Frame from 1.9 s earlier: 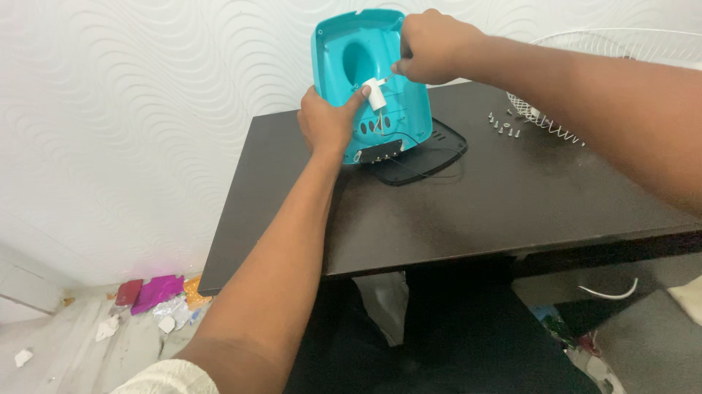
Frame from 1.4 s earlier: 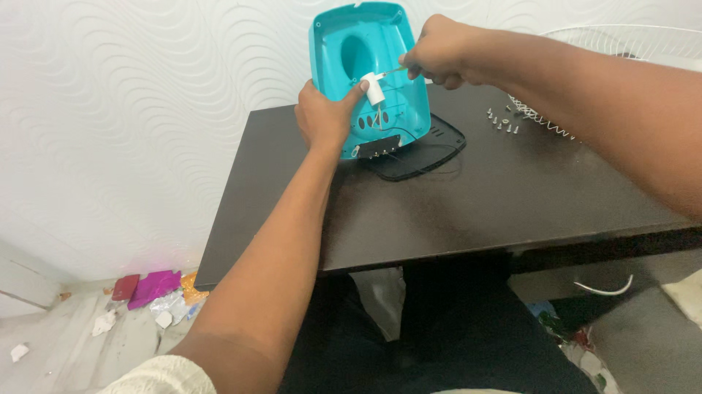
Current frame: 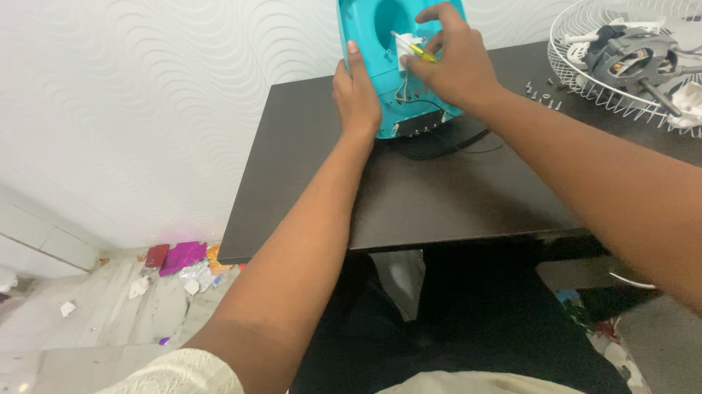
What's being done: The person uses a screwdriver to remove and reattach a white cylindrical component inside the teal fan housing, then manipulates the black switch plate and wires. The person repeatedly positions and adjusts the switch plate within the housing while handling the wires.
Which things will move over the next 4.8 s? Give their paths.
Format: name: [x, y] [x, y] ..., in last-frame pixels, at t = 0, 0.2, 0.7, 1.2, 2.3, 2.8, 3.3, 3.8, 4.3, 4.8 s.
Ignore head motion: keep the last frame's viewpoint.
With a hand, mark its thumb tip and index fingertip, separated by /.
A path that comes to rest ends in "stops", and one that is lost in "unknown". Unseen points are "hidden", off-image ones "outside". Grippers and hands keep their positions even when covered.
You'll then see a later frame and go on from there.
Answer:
teal fan housing: [397, 63] [402, 64] [405, 61] [405, 59] [405, 64] [414, 61] [409, 64] stops
yellow-handled screwdriver: [418, 50] [459, 41] [431, 125] [437, 111] [432, 107] [432, 108] [427, 107] [431, 104] [428, 106] [454, 89]
black switch plate: [419, 124] [419, 124] [419, 122] [428, 105] [419, 100] [419, 99] [418, 102] [420, 100] [416, 100] [414, 99]
left hand: [350, 44]/[370, 65] [351, 45]/[370, 67] [347, 43]/[369, 61] [347, 43]/[370, 60] [352, 45]/[369, 62] [387, 91]/[372, 71] [387, 98]/[375, 77] [395, 119]/[380, 85] [391, 107]/[381, 87] [387, 105]/[369, 78]
right hand: [409, 58]/[425, 23] [439, 53]/[445, 48] [427, 137]/[420, 109] [433, 118]/[427, 98] [425, 114]/[425, 91] [426, 112]/[428, 89] [423, 112]/[425, 91] [421, 108]/[422, 88] [417, 108]/[414, 90] [434, 100]/[443, 81]

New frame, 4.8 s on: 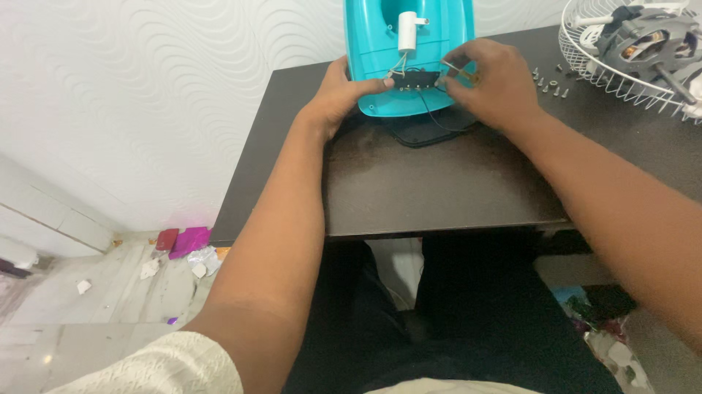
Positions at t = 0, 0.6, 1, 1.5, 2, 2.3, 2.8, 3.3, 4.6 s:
yellow-handled screwdriver: [462, 72] [446, 83] [448, 64] [423, 47] [467, 3] [465, 38] [463, 45] [460, 62] [512, 27]
thin black wire: [430, 114] [430, 114] [430, 114] [426, 121] [447, 53] [446, 60] [440, 52] [453, 86] [450, 33]
left hand: [389, 88]/[373, 60] [386, 92]/[375, 71] [387, 93]/[376, 73] [387, 95]/[376, 74] [387, 91]/[376, 71] [388, 91]/[376, 70] [392, 91]/[371, 54] [399, 91]/outside [396, 93]/[391, 70]
right hand: [440, 83]/[450, 63] [437, 91]/[436, 70] [438, 77]/[427, 61] [414, 79]/[418, 65] [457, 30]/[455, 22] [463, 61]/[457, 45] [461, 60]/[457, 56] [470, 66]/[457, 64] outside

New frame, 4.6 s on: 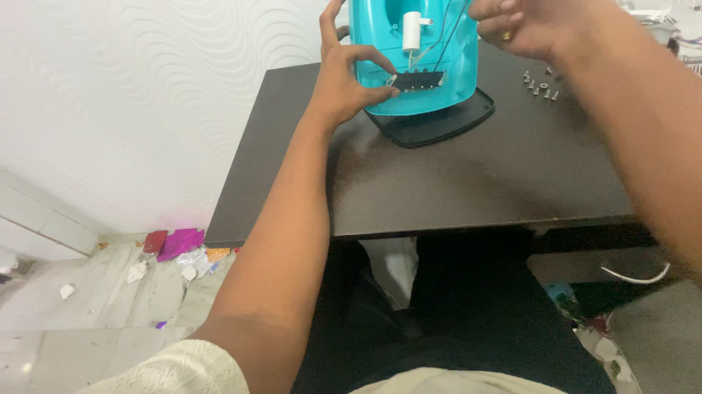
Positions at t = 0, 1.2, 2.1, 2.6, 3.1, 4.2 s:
teal fan housing: [414, 44] [411, 48] [410, 51] [408, 47] [412, 50] [401, 59]
yellow-handled screwdriver: [506, 36] [423, 16] [423, 9] hidden hidden [411, 52]
white cylindrical capacitor: [411, 31] [410, 29] [409, 15] [406, 21] [404, 25] [398, 35]
thin black wire: [448, 42] [411, 107] [411, 107] [411, 107] [370, 97] [364, 97]
left hand: [393, 97]/[388, 75] [394, 99]/[389, 78] [394, 99]/[387, 75] [385, 47]/[390, 53] [364, 27]/[379, 46] [357, 34]/[367, 59]
right hand: outside/[487, 1] [404, 51]/[422, 12] [407, 31]/[414, 46] outside [412, 2]/[413, 2] [406, 57]/[401, 29]

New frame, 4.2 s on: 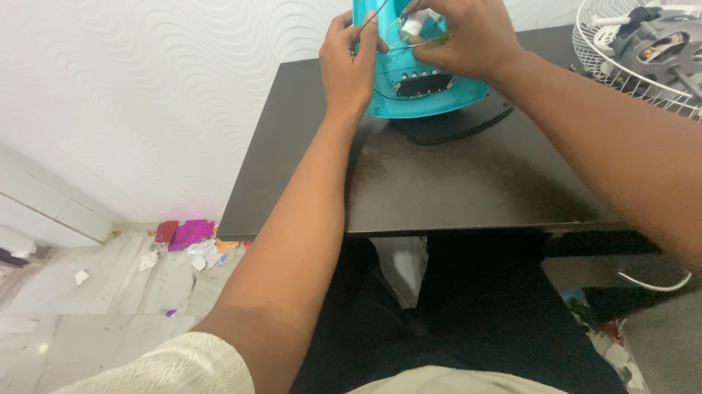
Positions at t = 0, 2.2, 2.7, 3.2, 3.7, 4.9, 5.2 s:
teal fan housing: [417, 50] [425, 43] [423, 50] [414, 42] [421, 30] [421, 45] [423, 46]
yellow-handled screwdriver: [428, 43] hidden [399, 1] [421, 36] [447, 76] [473, 46] [476, 44]
white cylindrical capacitor: [415, 24] hidden hidden outside stops
black switch plate: [423, 84] [423, 84] [423, 84] [423, 84] [426, 81] [428, 64] [430, 66]
thin black wire: [377, 90] [381, 86] [382, 6] stops
left hand: [372, 24]/[381, 50] [375, 22]/[373, 35] [388, 38]/[370, 25] [385, 54]/[379, 19] [389, 45]/[381, 9] [402, 76]/[397, 53] [404, 80]/[395, 60]

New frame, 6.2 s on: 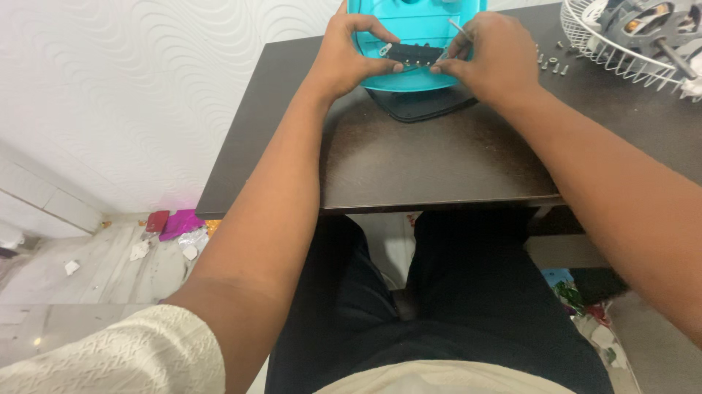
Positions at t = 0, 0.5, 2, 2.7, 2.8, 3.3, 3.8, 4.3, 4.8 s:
teal fan housing: [415, 27] [412, 28] outside outside outside outside outside outside outside
yellow-handled screwdriver: [460, 28] [456, 38] outside outside outside outside outside outside outside
black switch plate: [415, 54] [412, 53] [442, 5] outside outside outside [410, 1] outside outside
left hand: [397, 73]/[390, 48] [394, 73]/[385, 49] [411, 27]/outside [383, 8]/outside [384, 14]/outside [383, 20]/outside [379, 29]/[377, 4] [393, 19]/[382, 0] [388, 19]/outside
right hand: [439, 70]/[457, 59] [443, 65]/[461, 56] [477, 12]/outside outside [421, 7]/outside [408, 19]/outside [404, 28]/[403, 4] [414, 28]/outside [446, 20]/outside

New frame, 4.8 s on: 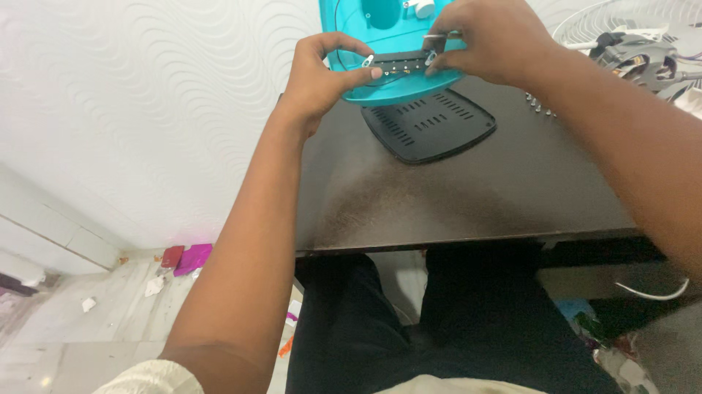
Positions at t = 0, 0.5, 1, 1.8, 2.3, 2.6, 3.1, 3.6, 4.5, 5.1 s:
teal fan housing: [392, 38] [395, 54] [403, 65] [408, 70] [411, 67] [413, 66] [414, 66] [413, 65] [394, 16] [398, 45]
yellow-handled screwdriver: [441, 36] [436, 66] [431, 101] [438, 101] [439, 98] [445, 94] [447, 92] [446, 93] [436, 26] [423, 88]
black switch plate: [400, 63] [395, 88] [401, 107] [405, 107] [406, 105] [409, 103] [410, 102] [410, 98] [395, 46] [393, 95]
left hand: [378, 79]/[368, 61] [377, 102]/[368, 84] [386, 123]/[373, 100] [389, 122]/[378, 98] [387, 118]/[381, 98] [377, 115]/[386, 94] [383, 110]/[381, 93] [380, 109]/[382, 94] [364, 55]/[361, 45] [361, 97]/[362, 85]
right hand: [432, 75]/[433, 48] [430, 95]/[429, 73] [421, 120]/[423, 98] [426, 117]/[433, 98] [426, 114]/[436, 97] [428, 113]/[441, 92] [428, 111]/[442, 90] [430, 103]/[435, 86] [421, 55]/[426, 28] [414, 108]/[416, 87]

